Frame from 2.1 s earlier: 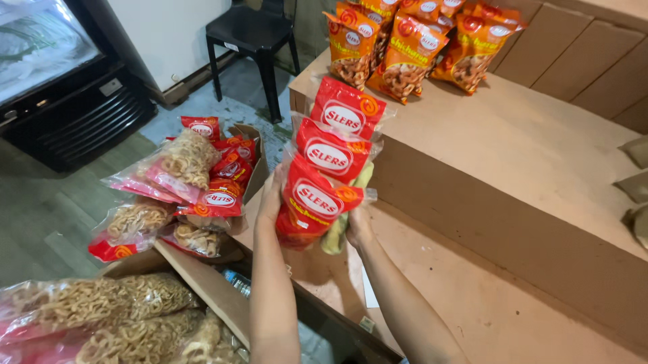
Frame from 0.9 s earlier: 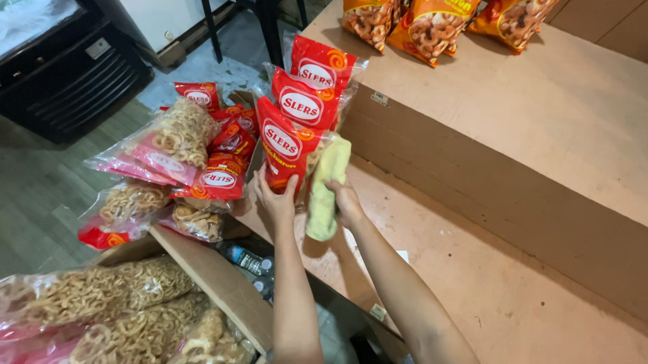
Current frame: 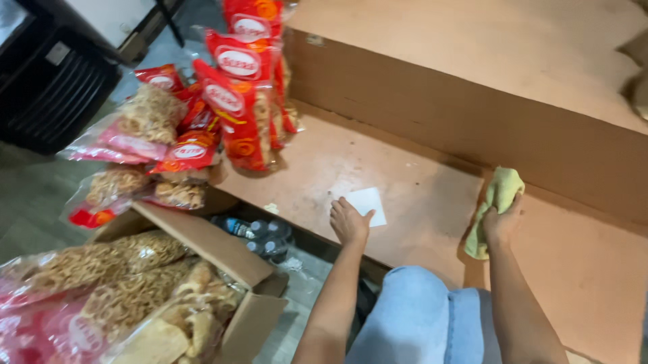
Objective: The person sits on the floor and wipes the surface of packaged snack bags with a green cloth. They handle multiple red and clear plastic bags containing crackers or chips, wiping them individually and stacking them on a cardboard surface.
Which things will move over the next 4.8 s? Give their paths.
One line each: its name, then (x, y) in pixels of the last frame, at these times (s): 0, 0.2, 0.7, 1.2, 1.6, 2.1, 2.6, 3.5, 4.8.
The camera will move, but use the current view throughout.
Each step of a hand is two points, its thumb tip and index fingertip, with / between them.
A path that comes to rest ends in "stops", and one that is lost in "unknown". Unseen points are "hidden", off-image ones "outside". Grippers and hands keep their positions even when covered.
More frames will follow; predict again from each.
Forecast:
yellow-green cloth: (494, 209) (514, 223) (519, 211) (524, 200) outside outside outside (371, 279) (340, 305)
white paper square: (366, 207) (370, 209) (284, 207) (365, 211) (355, 226) (353, 208) (348, 200) (342, 195) (342, 195)
bunch of clear and red bags of large chips: (172, 324) (172, 324) (172, 324) (172, 324) (172, 324) (172, 324) (172, 324) (155, 336) outside
left hand: (375, 216)/(344, 203) (377, 217)/(357, 206) (312, 204)/(288, 211) (391, 210)/(374, 198) (390, 227)/(374, 214) (387, 217)/(360, 217) (370, 231)/(347, 212) (94, 354)/(66, 354) outside
right hand: (491, 209)/(520, 191) (502, 219)/(538, 199) (312, 240)/(309, 232) (517, 213)/(528, 190) outside unknown

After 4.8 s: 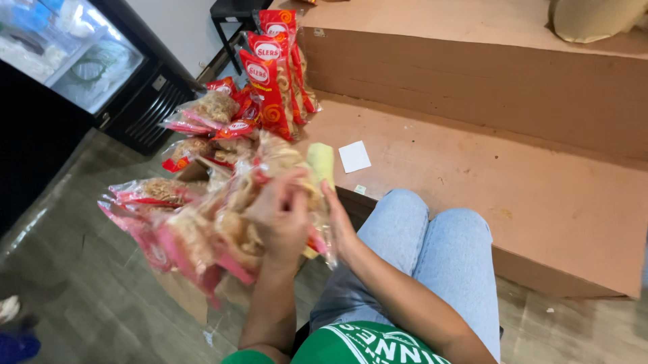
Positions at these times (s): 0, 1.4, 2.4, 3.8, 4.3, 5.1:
yellow-green cloth: (321, 167) (513, 155) (455, 138) (544, 165) (428, 150) (437, 161)
bunch of clear and red bags of large chips: (243, 217) (463, 169) (451, 157) (469, 155) (467, 165) (468, 165)
left hand: (300, 188)/(310, 175) (434, 140)/(428, 140) (383, 136)/(386, 137) (445, 124)/(448, 118) (404, 156)/(408, 151) (397, 169)/(401, 164)
right hand: (316, 186)/(314, 185) (479, 188)/(520, 176) (448, 153)/(460, 147) (533, 170)/(535, 155) (419, 158)/(410, 135) (394, 159)/(388, 158)

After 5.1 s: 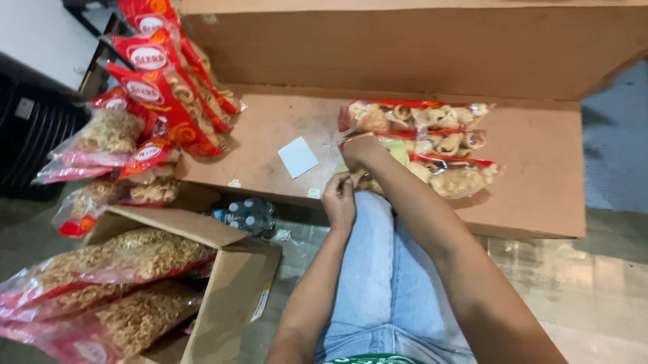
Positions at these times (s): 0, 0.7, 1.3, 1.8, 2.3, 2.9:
yellow-green cloth: (390, 155) (345, 168) (480, 154) (500, 154) (518, 183) (487, 115)
left hand: (350, 177)/(353, 171) (349, 175)/(353, 166) (355, 170)/(358, 159) (462, 168)/(469, 151) (454, 174)/(469, 158) (471, 176)/(442, 127)
right hand: (344, 162)/(336, 160) (342, 176)/(338, 168) (468, 166)/(464, 150) (496, 151)/(478, 146) (479, 176)/(465, 163) (472, 139)/(473, 115)

